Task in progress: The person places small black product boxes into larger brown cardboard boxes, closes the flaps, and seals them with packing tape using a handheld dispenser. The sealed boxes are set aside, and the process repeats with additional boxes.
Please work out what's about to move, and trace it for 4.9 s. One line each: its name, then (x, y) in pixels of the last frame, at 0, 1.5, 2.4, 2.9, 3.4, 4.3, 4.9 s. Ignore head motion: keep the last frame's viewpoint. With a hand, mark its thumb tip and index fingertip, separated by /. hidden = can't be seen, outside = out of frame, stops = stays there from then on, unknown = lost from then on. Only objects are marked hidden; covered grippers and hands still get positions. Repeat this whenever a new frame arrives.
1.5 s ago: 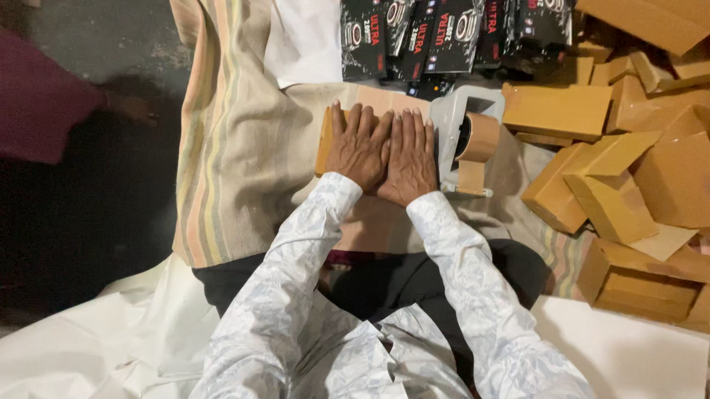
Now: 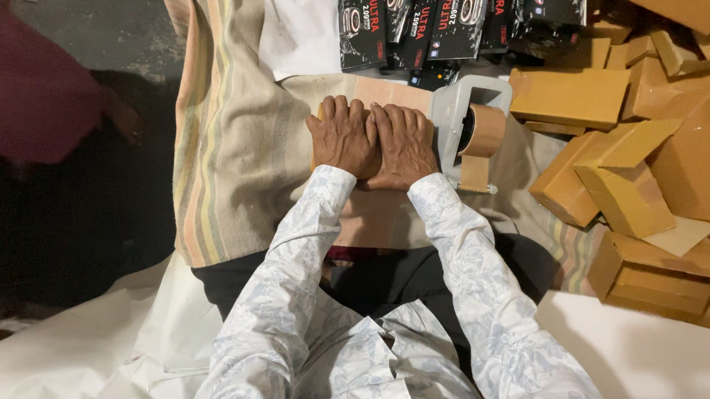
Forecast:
small taped brown cardboard box: (373, 141) (376, 150) (372, 156) (380, 145) (366, 138) stops
left hand: (372, 120)/(358, 119) (358, 109)/(338, 112) (335, 117)/(325, 114) (370, 140)/(359, 110) (352, 129)/(349, 118) (340, 115)/(311, 104) (318, 102)/(314, 101)
right hand: (360, 182)/(375, 105) (359, 146)/(396, 101) (374, 139)/(394, 98) (381, 177)/(378, 141) (365, 165)/(373, 119) (389, 109)/(411, 90) (351, 125)/(367, 80)

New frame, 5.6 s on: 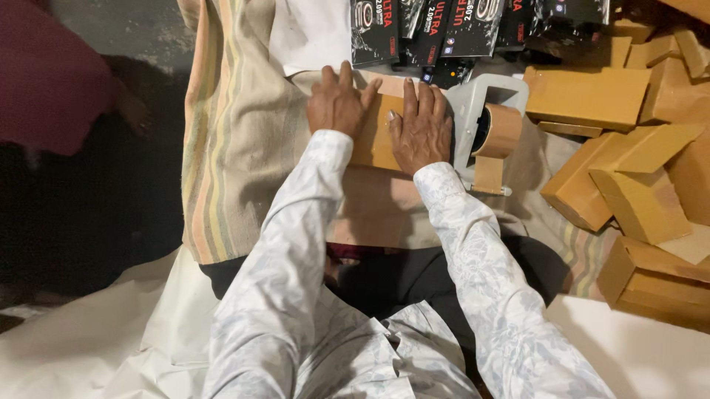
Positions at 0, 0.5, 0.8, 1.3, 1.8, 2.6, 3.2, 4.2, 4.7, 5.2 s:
small taped brown cardboard box: (379, 132) (379, 138) (381, 165) (369, 153) (373, 135) (378, 141) (367, 141) stops
left hand: (378, 84)/(343, 74) (344, 185)/(380, 107) (338, 187)/(371, 128) (341, 83)/(325, 102) (349, 90)/(325, 100) (345, 90)/(325, 120) (339, 88)/(321, 119) (341, 87)/(323, 117) (342, 92)/(321, 113) (344, 92)/(321, 111)
right hand: (393, 120)/(411, 84) (370, 188)/(397, 113) (396, 196)/(396, 127) (385, 137)/(413, 128) (352, 112)/(370, 82) (366, 115)/(388, 83) (374, 124)/(393, 87) (359, 191)/(399, 121) (369, 204)/(396, 144) (357, 187)/(387, 122)

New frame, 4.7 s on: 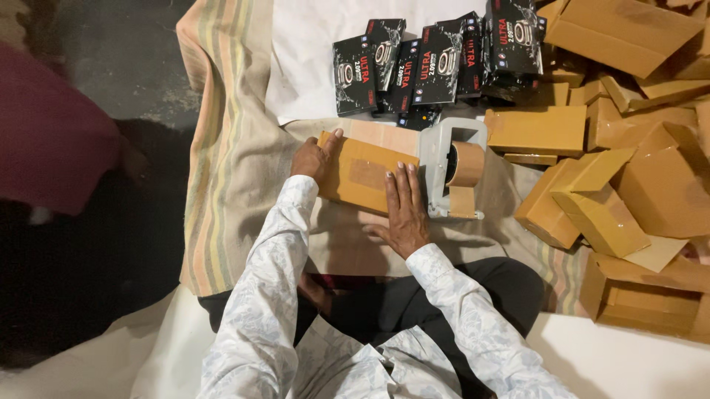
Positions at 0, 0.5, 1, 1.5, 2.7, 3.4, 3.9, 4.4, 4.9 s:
small taped brown cardboard box: (366, 175) (365, 173) (348, 172) (340, 134) hidden hidden hidden outside outside
small brown cardboard box with flaps: (664, 184) (664, 184) (664, 184) (664, 184) (664, 184) (664, 184) (630, 138) (374, 197) (383, 177)
left hand: (338, 132)/(318, 151) (339, 132)/(318, 149) (296, 135)/(310, 153) (326, 172)/(323, 161) (366, 223)/(369, 230) (360, 218)/(363, 232) (342, 202)/(367, 213) (307, 191)/(340, 187) (337, 189)/(345, 194)
right hand: (367, 230)/(389, 174) (355, 214)/(380, 156) (375, 208)/(388, 168) (371, 194)/(377, 181) (449, 254)/(448, 250) (628, 212)/(667, 188) (590, 268)/(601, 263) (415, 206)/(403, 205) (428, 198)/(419, 177)

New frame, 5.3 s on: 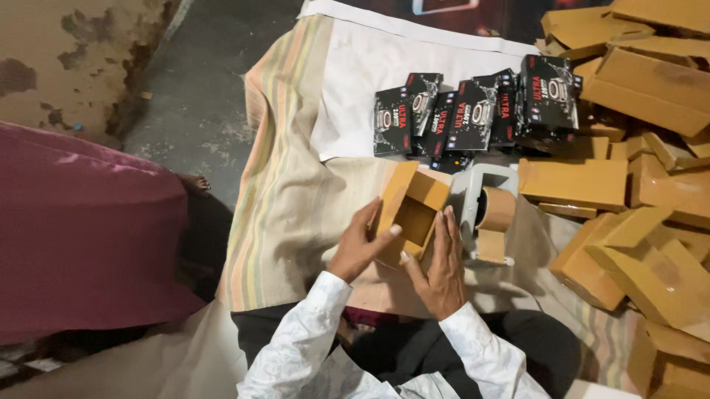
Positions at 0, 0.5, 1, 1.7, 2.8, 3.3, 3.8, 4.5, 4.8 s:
small brown cardboard box with flaps: (413, 217) (410, 210) (405, 208) (409, 210) (394, 193) (397, 196) (397, 196) (391, 217) (398, 211)
black ULTRA smartwatch box: (550, 92) (550, 92) (550, 92) (550, 92) (539, 90) (568, 120) (425, 193) (434, 169) (405, 195)
left hand: (394, 230)/(374, 201) (392, 230)/(376, 197) (365, 221)/(369, 189) (395, 244)/(393, 235) (398, 259)/(383, 214) (424, 239)/(407, 204) (409, 223)/(409, 197) (374, 251)/(378, 225) (378, 251)/(376, 230)
right hand: (409, 256)/(442, 217) (415, 242)/(426, 200) (433, 240)/(447, 202) (415, 209)/(421, 175) (528, 123)/(568, 104) (593, 177)/(572, 172) (456, 200)/(486, 133) (460, 174)/(487, 142) (427, 184)/(435, 154)

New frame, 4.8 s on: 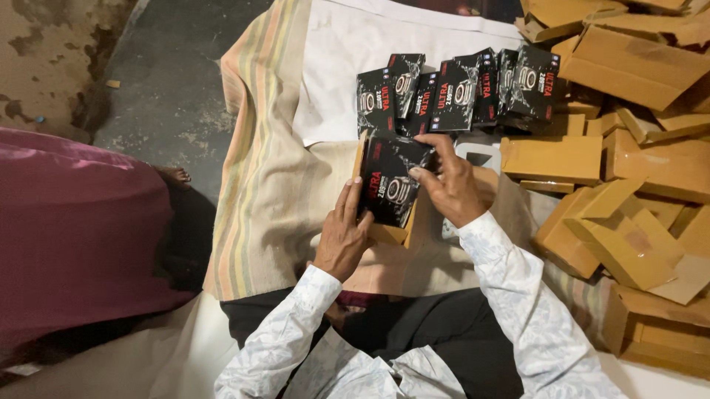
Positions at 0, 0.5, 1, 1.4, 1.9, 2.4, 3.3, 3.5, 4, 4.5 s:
small brown cardboard box with flaps: (387, 197) (391, 198) (387, 218) (375, 238) (372, 211) (364, 187) (373, 188) (371, 188) (365, 195) (374, 182)
black ULTRA smartwatch box: (394, 182) (393, 188) (390, 205) (391, 234) (387, 207) (372, 187) (376, 187) (373, 192) (378, 198) (379, 178)
left hand: (369, 240)/(366, 219) (378, 245)/(360, 221) (395, 241)/(361, 207) (402, 246)/(362, 213) (395, 216)/(367, 179) (407, 208)/(415, 170) (374, 227)/(357, 205) (375, 238)/(357, 217) (371, 253)/(365, 206) (371, 208)/(346, 156)
right hand: (415, 170)/(421, 140) (417, 165)/(420, 158) (406, 183)/(399, 175) (399, 202)/(385, 186) (387, 208)/(382, 180) (394, 183)/(392, 153) (432, 178)/(427, 143) (422, 180)/(421, 164) (395, 217)/(404, 172) (384, 193)/(393, 185)

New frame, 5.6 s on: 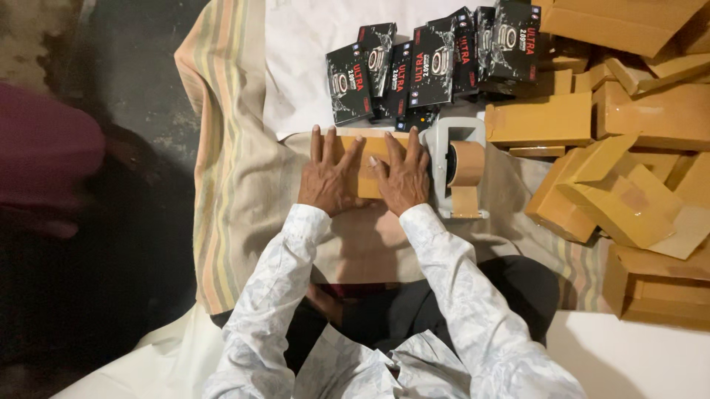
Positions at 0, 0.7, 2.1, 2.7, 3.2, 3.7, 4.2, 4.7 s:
small brown cardboard box with flaps: (367, 166) (368, 166) (376, 171) (382, 171) (383, 168) (382, 170) (384, 166) (375, 171)
strip of brown packing tape: hidden hidden (481, 197) (477, 205) (480, 216) (480, 224) (466, 225) (433, 228)
left hand: (371, 207)/(358, 133) (377, 199)/(376, 140) (459, 223)/(430, 148) (462, 219)/(433, 148) (461, 220)/(432, 149) (462, 221)/(431, 150) (464, 219)/(433, 151) (405, 193)/(369, 144)
right hand: (375, 163)/(390, 135) (360, 201)/(392, 141) (485, 195)/(494, 217) (476, 220)/(472, 226) (481, 229)/(477, 240) (480, 235)/(476, 244) (459, 231)/(457, 233) (438, 238)/(437, 244)

